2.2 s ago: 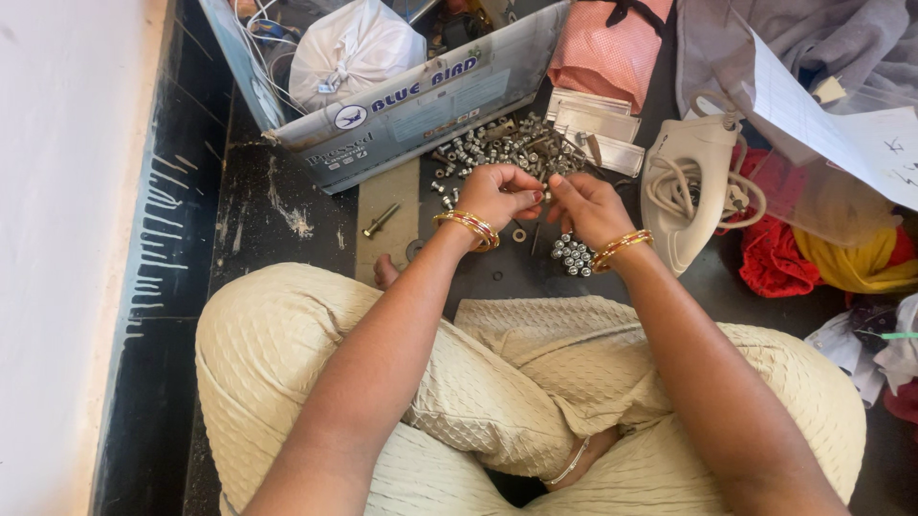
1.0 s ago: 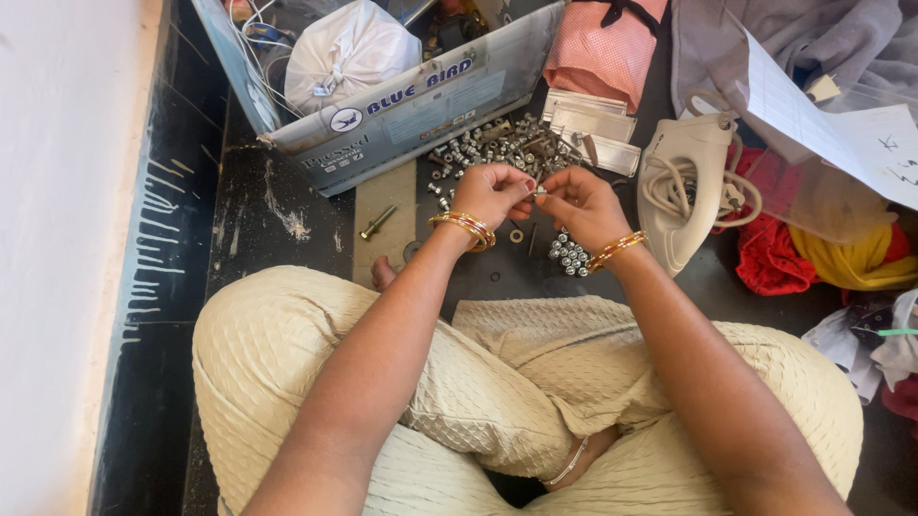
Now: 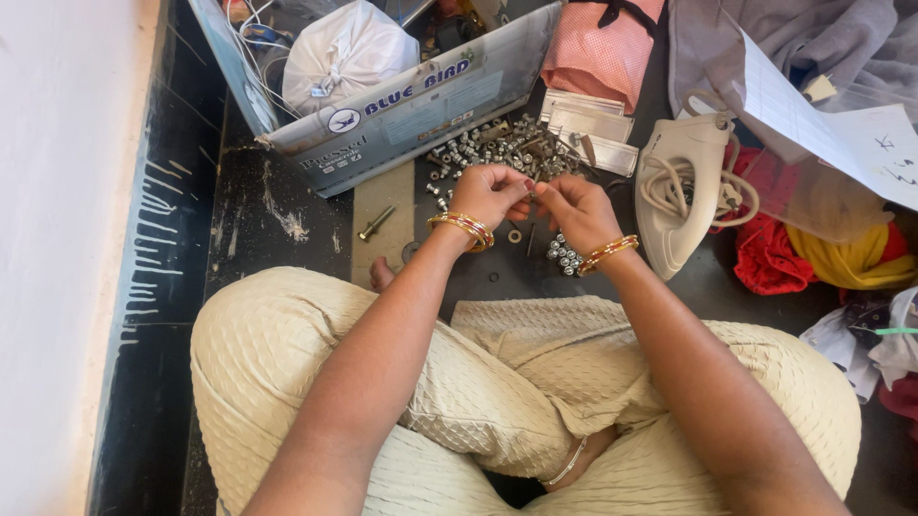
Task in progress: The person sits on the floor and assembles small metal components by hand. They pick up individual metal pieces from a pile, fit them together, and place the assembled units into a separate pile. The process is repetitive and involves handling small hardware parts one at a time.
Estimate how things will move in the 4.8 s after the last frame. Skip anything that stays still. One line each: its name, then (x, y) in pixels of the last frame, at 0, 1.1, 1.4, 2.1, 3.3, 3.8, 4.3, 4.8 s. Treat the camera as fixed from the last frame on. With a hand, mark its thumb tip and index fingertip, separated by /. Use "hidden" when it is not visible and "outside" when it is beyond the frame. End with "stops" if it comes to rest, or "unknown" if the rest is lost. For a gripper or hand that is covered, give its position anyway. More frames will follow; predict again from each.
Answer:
small silver bolt with nut: (532, 195) (537, 192) (535, 194) (534, 192) (533, 193) (576, 184) hidden hidden
left hand: (530, 182)/(532, 188) (529, 182)/(527, 185) (529, 182)/(528, 187) (530, 183)/(527, 188) (529, 180)/(526, 188) (503, 154)/(499, 168) (511, 159)/(506, 170) (514, 160)/(507, 172)
right hand: (540, 190)/(540, 200) (539, 201)/(541, 188) (543, 187)/(542, 191) (537, 197)/(538, 190) (537, 201)/(541, 189) (577, 182)/(583, 178) (598, 214)/(595, 212) (602, 207)/(591, 204)

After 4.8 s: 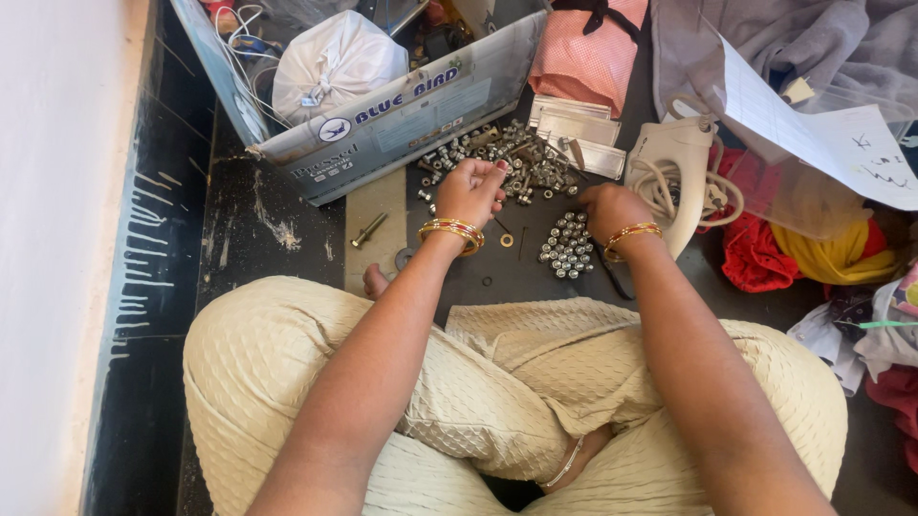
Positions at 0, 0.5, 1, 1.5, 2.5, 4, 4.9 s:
left hand: (505, 164)/(497, 175) (506, 161)/(497, 173) (496, 170)/(488, 182) (500, 168)/(491, 175) (517, 199)/(521, 193) (528, 197)/(521, 190) (528, 195)/(518, 188)
right hand: (592, 208)/(581, 206) (540, 248)/(556, 217) (536, 263)/(550, 236) (573, 215)/(572, 204) (532, 202)/(530, 191) (585, 224)/(580, 219) (542, 270)/(545, 262)

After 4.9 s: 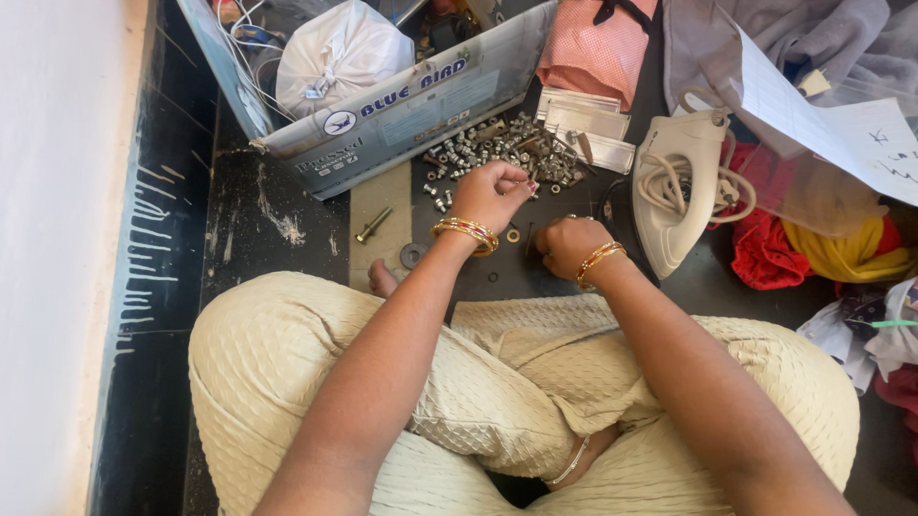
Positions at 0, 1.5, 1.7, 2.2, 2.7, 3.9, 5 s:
small silver bolt: hidden hidden (566, 189) (548, 206) (532, 197) (533, 191) (535, 185)
right hand: (545, 262)/(549, 254) (569, 188)/(578, 168) (567, 199)/(573, 182) (549, 216)/(552, 204) (547, 206)/(540, 191) (550, 189)/(548, 180) (551, 181)/(547, 178)

